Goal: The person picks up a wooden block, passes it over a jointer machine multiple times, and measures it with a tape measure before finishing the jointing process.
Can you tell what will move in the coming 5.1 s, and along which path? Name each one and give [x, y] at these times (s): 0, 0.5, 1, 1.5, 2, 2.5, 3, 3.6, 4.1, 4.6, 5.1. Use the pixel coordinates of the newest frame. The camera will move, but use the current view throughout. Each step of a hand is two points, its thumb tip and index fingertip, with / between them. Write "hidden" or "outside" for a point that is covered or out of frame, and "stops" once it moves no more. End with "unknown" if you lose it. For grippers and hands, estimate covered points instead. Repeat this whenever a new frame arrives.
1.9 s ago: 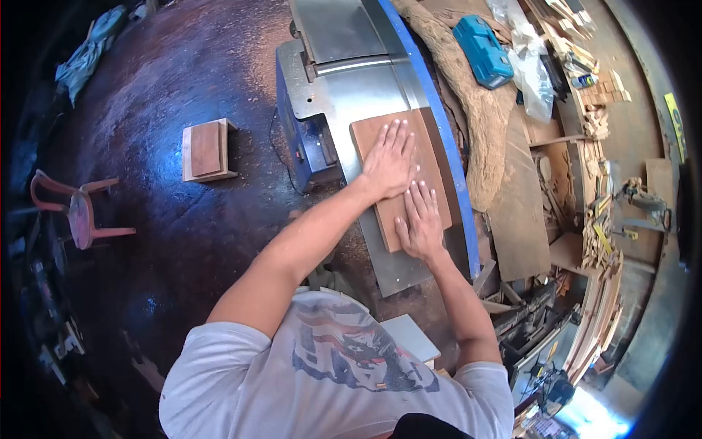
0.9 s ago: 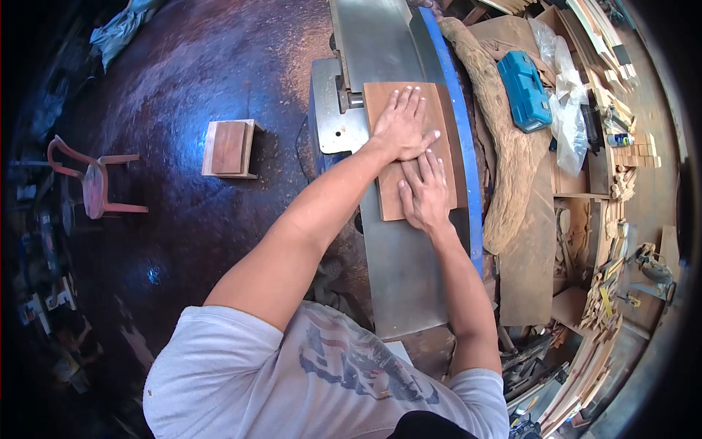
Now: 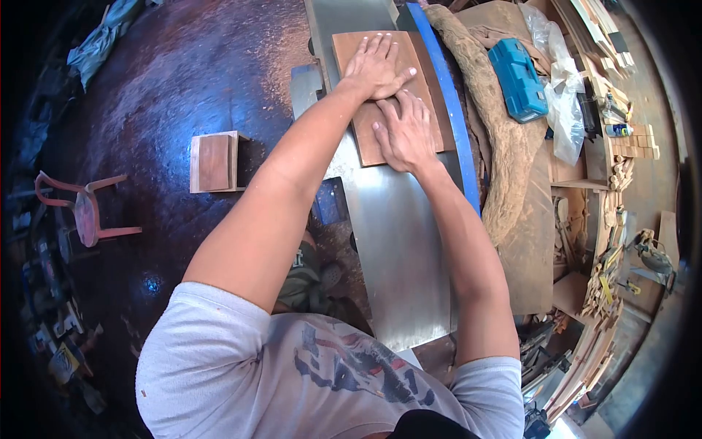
brown rectangular wooden block: [386, 94] [376, 66] [365, 34] [297, 19] [235, 225] [422, 304] [418, 286] [407, 191] [403, 171] [396, 140] [387, 97]
left hand: [412, 71]/[394, 40] [402, 42]/[384, 17] [385, 11]/outside [268, 5]/[270, 26] [251, 232]/[291, 245] [405, 305]/[388, 290] [444, 272]/[434, 236] [434, 167]/[415, 121] [430, 146]/[410, 101] [423, 115]/[403, 71] [408, 70]/[390, 35]
right hand: [376, 127]/[381, 101] [364, 93]/[372, 68] [353, 53]/[363, 34] [262, 48]/[276, 30] [261, 406]/[241, 413] [409, 356]/[437, 343] [415, 318]/[424, 298] [405, 234]/[412, 206] [403, 213]/[409, 184] [395, 177]/[398, 148] [381, 128]/[384, 99]

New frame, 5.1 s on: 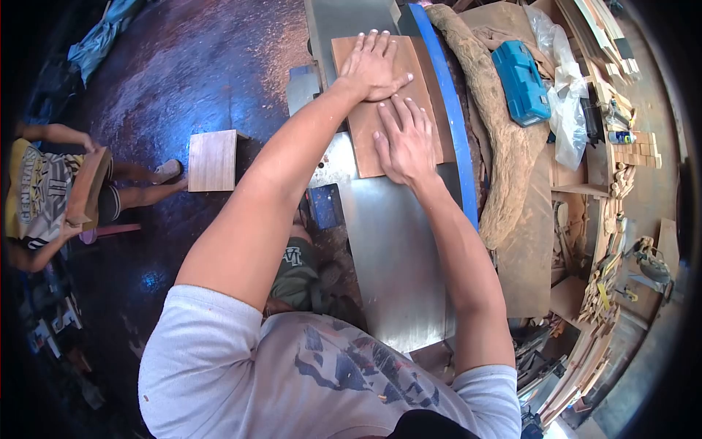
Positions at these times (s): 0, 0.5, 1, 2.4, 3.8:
brown rectangular wooden block: [386, 102] [376, 64] [362, 23] [401, 321] [403, 192]
left hand: [409, 75]/[391, 37] [397, 39]/[381, 10] outside [364, 308]/[369, 293] unknown
right hand: [379, 135]/[383, 105] [367, 91]/[372, 64] [353, 39]/[359, 18] [405, 379]/[419, 357] [402, 236]/[402, 210]

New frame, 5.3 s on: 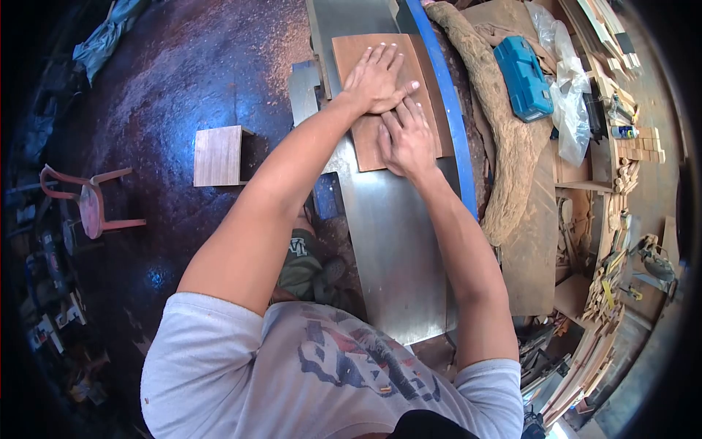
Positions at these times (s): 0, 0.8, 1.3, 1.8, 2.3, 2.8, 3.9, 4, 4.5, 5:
brown rectangular wooden block: [386, 99] [377, 61] [371, 40] [330, 14] [154, 108] [198, 290] [401, 321] [410, 313] [411, 308] [410, 242]
left hand: [416, 85]/[398, 51] [404, 47]/[390, 24] [397, 25]/[383, 6] outside/[294, 10] [175, 103]/[202, 101] [233, 285]/[287, 306] [389, 325]/[367, 292] [395, 325]/[382, 294] [389, 325]/[375, 309] [442, 229]/[431, 185]
right hand: [382, 128]/[383, 111] [372, 89]/[374, 71] [368, 61]/[367, 46] [314, 28]/[318, 16] [326, 262]/[322, 244] [350, 368]/[351, 350] [415, 364]/[419, 332] [426, 359]/[424, 330] [406, 331]/[416, 315] [397, 279]/[415, 252]

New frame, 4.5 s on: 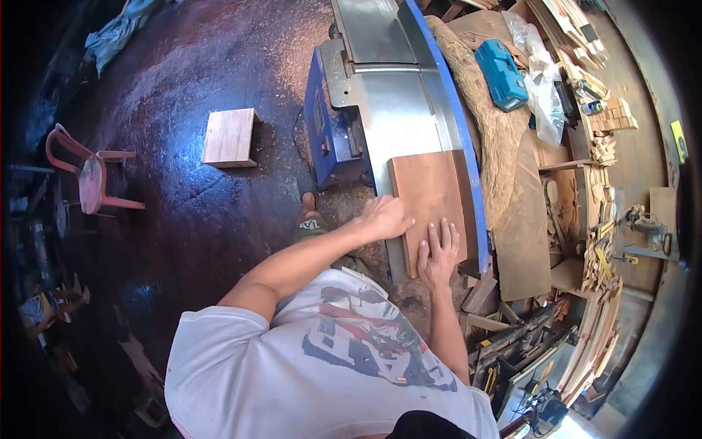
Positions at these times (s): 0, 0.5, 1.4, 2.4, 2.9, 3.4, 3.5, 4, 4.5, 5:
brown rectangular wooden block: [428, 213] [419, 156] [407, 110] [404, 96] [400, 78] [392, 52] [390, 49] [385, 38] [381, 26] [343, 3]
left hand: [411, 224]/[395, 217] [444, 144]/[430, 114] [432, 98]/[417, 73] [429, 86]/[413, 60] [422, 67]/[408, 46] [413, 42]/[400, 26] [411, 39]/[398, 23] [404, 26]/[394, 12] [399, 13]/[389, 3] outside/[322, 11]
right hand: [425, 243]/[432, 226] [412, 188]/[424, 164] [405, 140]/[413, 116] [403, 121]/[408, 103] [397, 97]/[403, 84] [389, 69]/[393, 55] [388, 66]/[392, 52] [381, 49]/[387, 36] [376, 37]/[381, 26] [330, 8]/[337, 0]

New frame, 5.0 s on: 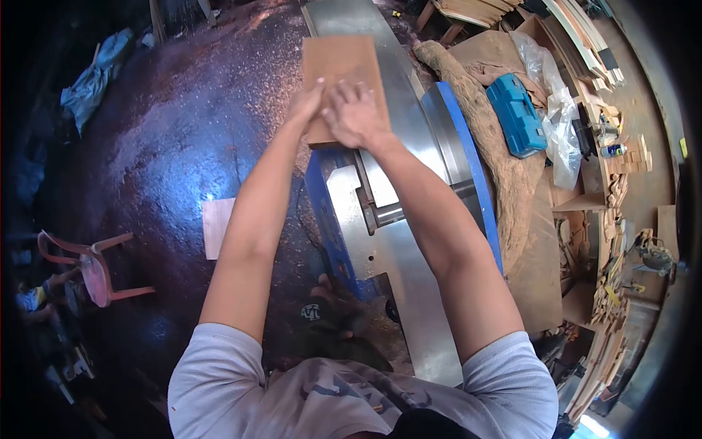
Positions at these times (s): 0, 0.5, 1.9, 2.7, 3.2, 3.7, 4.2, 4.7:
brown rectangular wooden block: [344, 89] [203, 259] [455, 340] [449, 280] [446, 266] [442, 250] [440, 231] [426, 199]
left hand: [322, 79]/[315, 93] [229, 269]/[267, 277] [474, 333]/[472, 309] unknown
right hand: [330, 109]/[337, 90] [379, 364]/[371, 350] [449, 365]/[456, 351] [448, 306]/[456, 294] [448, 295]/[454, 286] [447, 278]/[451, 270] [441, 257]/[446, 249] [431, 226]/[435, 217]

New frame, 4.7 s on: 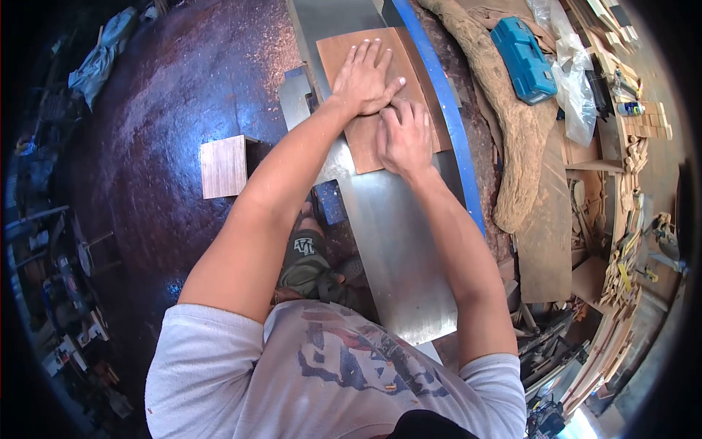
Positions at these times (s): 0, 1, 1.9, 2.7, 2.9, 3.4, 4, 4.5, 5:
brown rectangular wooden block: [377, 99] [355, 43] [163, 111] [452, 304] [459, 286] [453, 215] [424, 110] [400, 54] [383, 10]
left hand: [402, 80]/[386, 47] [377, 23]/[365, 2] [178, 125]/[204, 125] [429, 306]/[417, 275] [475, 310]/[461, 275] [476, 251]/[446, 209] [443, 120]/[429, 117] [413, 37]/[406, 52] [401, 3]/[392, 19]
right hand: [381, 126]/[385, 115] [357, 56]/[363, 51] [280, 223]/[275, 216] [449, 336]/[486, 304] [465, 323]/[490, 296] [465, 253]/[491, 214] [441, 136]/[457, 89] [406, 52]/[417, 27] [392, 16]/outside

